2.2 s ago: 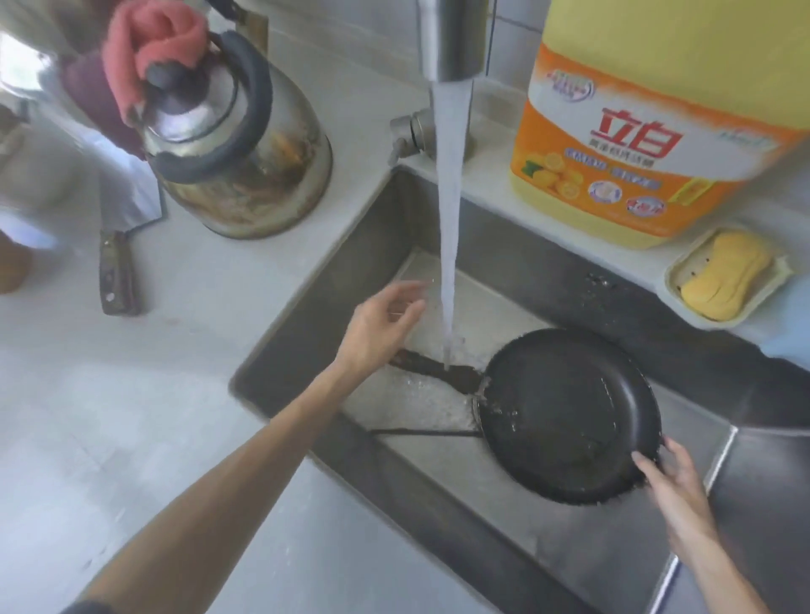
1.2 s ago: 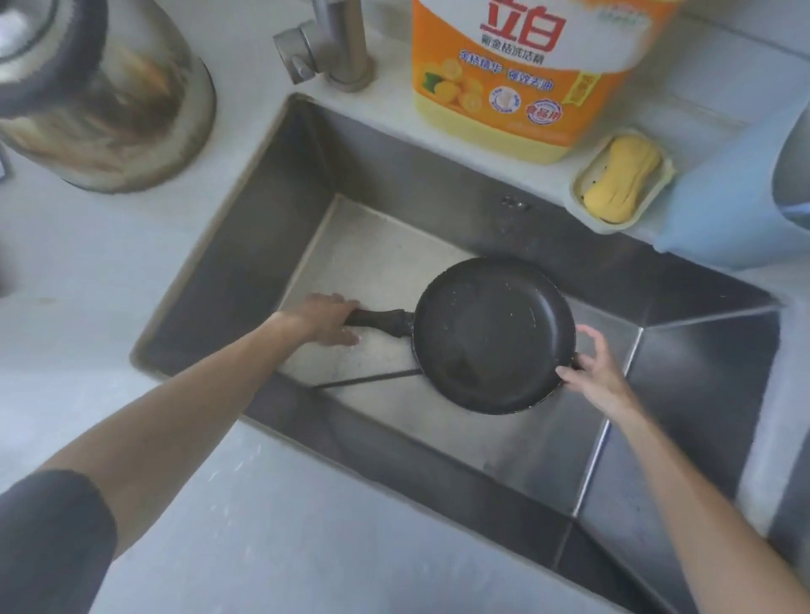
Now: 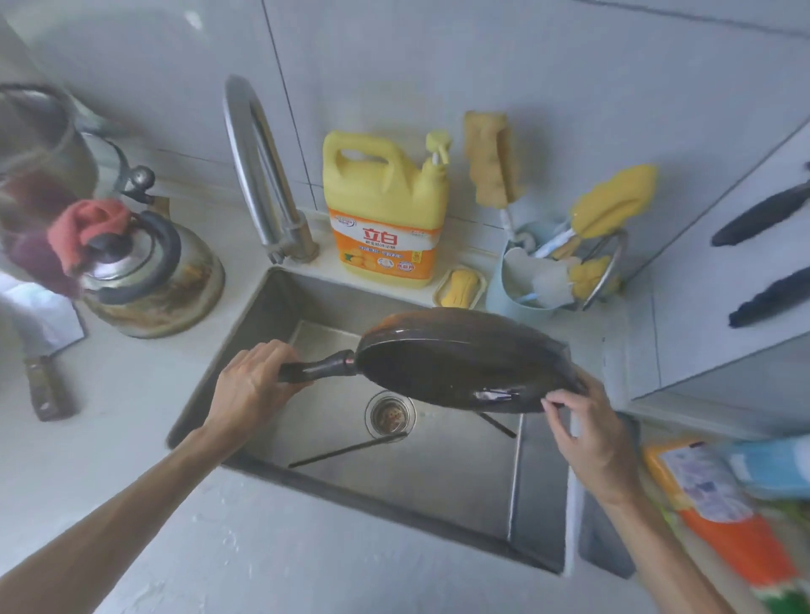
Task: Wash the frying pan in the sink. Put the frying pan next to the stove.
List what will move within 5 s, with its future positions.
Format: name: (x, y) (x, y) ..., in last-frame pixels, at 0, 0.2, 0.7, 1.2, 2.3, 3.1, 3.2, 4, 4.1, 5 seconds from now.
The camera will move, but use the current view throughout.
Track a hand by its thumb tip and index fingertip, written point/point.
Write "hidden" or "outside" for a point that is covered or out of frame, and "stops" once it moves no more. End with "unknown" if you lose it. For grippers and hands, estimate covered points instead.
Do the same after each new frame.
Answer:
black frying pan: (462, 362) (494, 397) outside hidden hidden hidden hidden hidden hidden hidden
left hand: (304, 387)/(291, 371) (318, 372)/(320, 352) unknown
right hand: (546, 402)/(542, 392) (599, 465)/(600, 442) unknown

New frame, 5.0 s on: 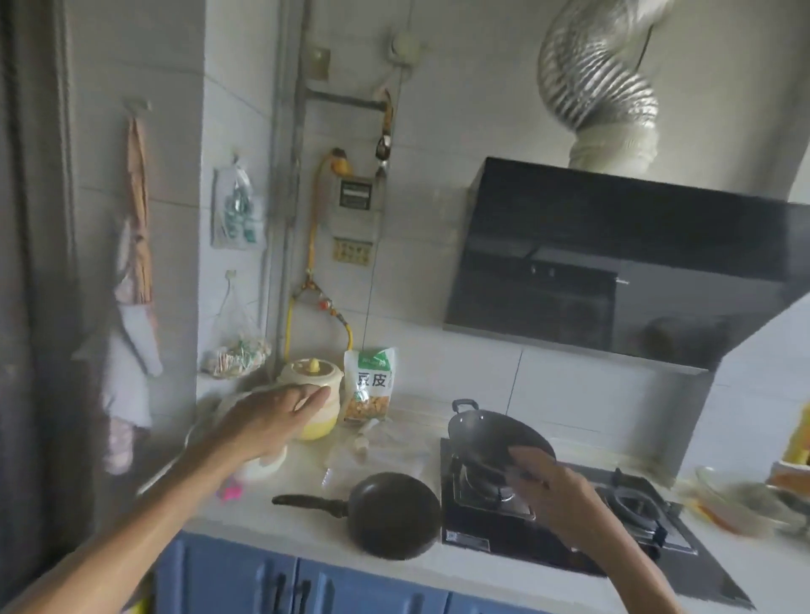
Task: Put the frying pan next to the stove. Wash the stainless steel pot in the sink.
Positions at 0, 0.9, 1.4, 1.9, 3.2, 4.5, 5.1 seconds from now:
left hand: (321, 400)/(321, 382) (494, 351)/(474, 334) outside outside outside unknown
right hand: (507, 481)/(500, 452) (712, 431)/(725, 385) unknown

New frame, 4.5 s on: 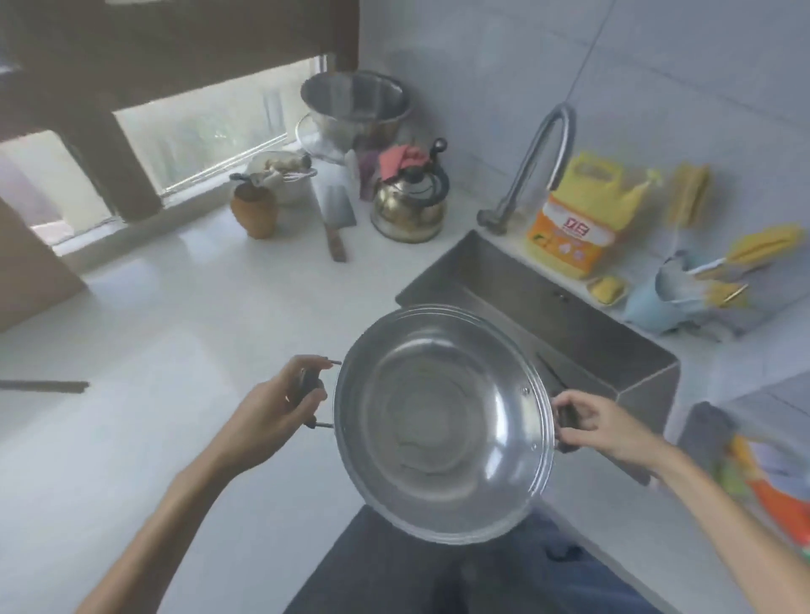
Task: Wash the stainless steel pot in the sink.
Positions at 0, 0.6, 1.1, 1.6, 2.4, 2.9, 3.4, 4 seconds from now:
stainless steel pot with two black handles: (444, 424) (527, 322) (503, 348) (495, 354) (499, 348) (496, 329) (516, 283) (508, 311)
left hand: (319, 393)/(333, 370) (468, 284)/(474, 282) (448, 319)/(452, 316) (502, 239)/(491, 230) (448, 320)/(448, 315) (454, 281)/(459, 284) (444, 295)/(451, 292) (441, 307)/(443, 308)
right hand: (557, 443)/(550, 423) (591, 360)/(587, 346) (556, 378)/(553, 359) (549, 378)/(547, 362) (548, 378)/(548, 363) (543, 362)/(536, 354) (579, 294)/(578, 281) (569, 306)/(562, 298)

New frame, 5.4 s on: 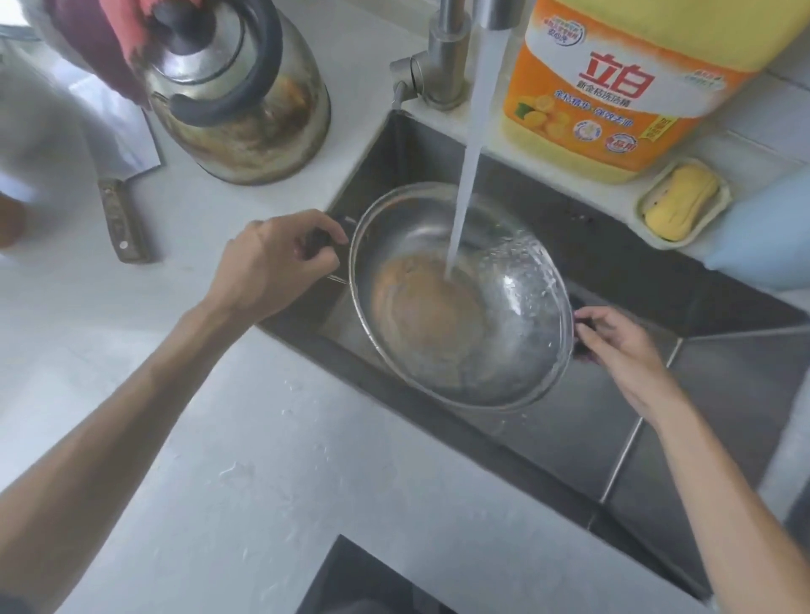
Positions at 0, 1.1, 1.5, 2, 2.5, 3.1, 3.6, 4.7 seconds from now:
stainless steel pot with two black handles: (461, 296) (467, 293) (505, 238) (503, 279) (438, 278) (470, 236) (467, 269) (461, 217)
left hand: (330, 253)/(345, 239) (337, 264)/(326, 217) (388, 268)/(374, 264) (371, 250)/(382, 250) (317, 224)/(323, 226) (333, 244)/(341, 235) (345, 294)/(348, 288) (340, 281)/(330, 267)
right hand: (574, 327)/(571, 319) (582, 334)/(604, 296) (676, 283)/(684, 260) (653, 319)/(656, 311) (552, 335)/(534, 315) (590, 296)/(598, 291) (603, 255)/(587, 241) (614, 220)/(615, 207)

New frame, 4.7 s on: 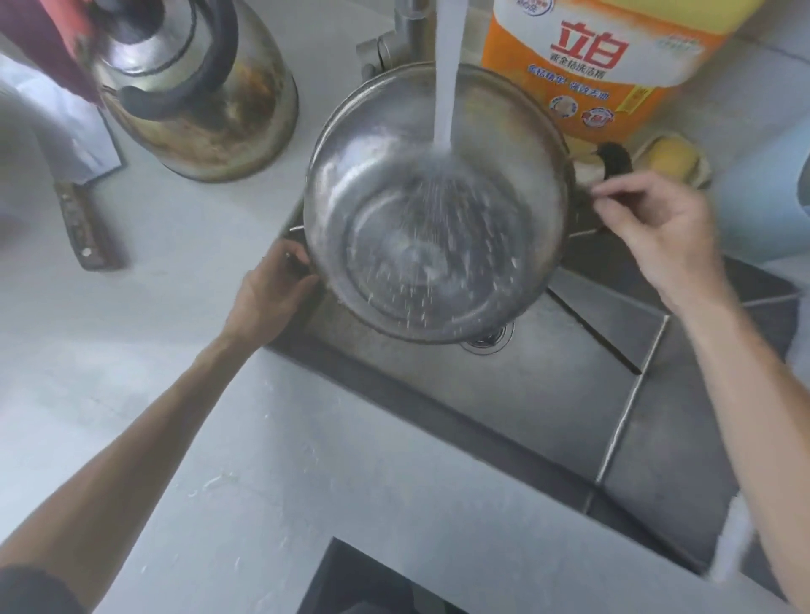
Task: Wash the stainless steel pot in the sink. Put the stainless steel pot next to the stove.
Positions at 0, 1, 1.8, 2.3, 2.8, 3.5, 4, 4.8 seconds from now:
stainless steel pot with two black handles: (438, 203) (463, 234) (455, 305) (455, 313) (458, 316) (459, 309) (516, 288) outside
left hand: (318, 277)/(307, 262) (314, 267)/(292, 272) (342, 301)/(352, 281) (347, 186)/(338, 157) (380, 89)/(385, 86) (351, 297)/(368, 286) (369, 278)/(374, 273) (619, 345)/outside
right hand: (594, 197)/(594, 184) (606, 249)/(622, 214) (564, 334)/(559, 309) (550, 340)/(543, 316) (550, 345)/(545, 322) (551, 343)/(548, 320) (661, 375)/(660, 368) outside

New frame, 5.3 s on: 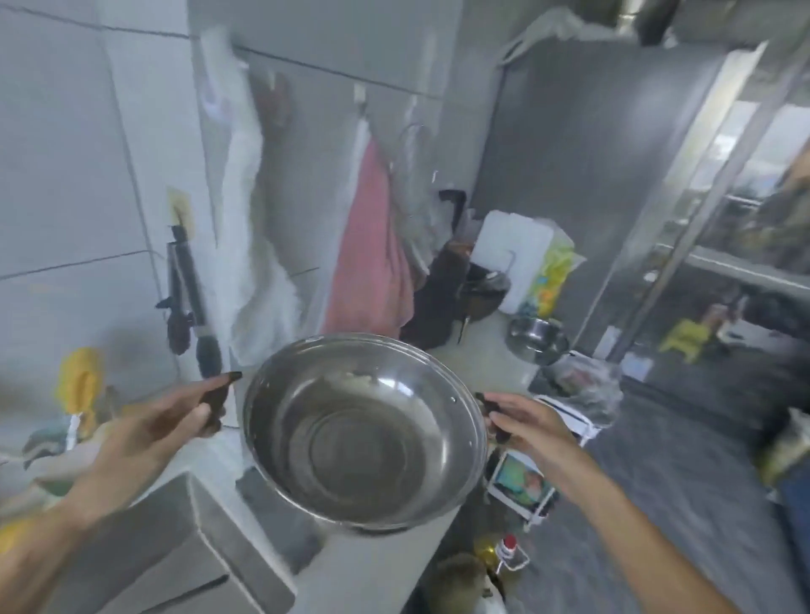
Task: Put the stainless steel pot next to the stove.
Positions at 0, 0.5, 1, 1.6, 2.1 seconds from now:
stainless steel pot with two black handles: (364, 432) outside outside outside outside
left hand: (213, 408)/(234, 384) (685, 338)/(700, 331) outside outside outside
right hand: (488, 418)/(481, 398) outside outside unknown

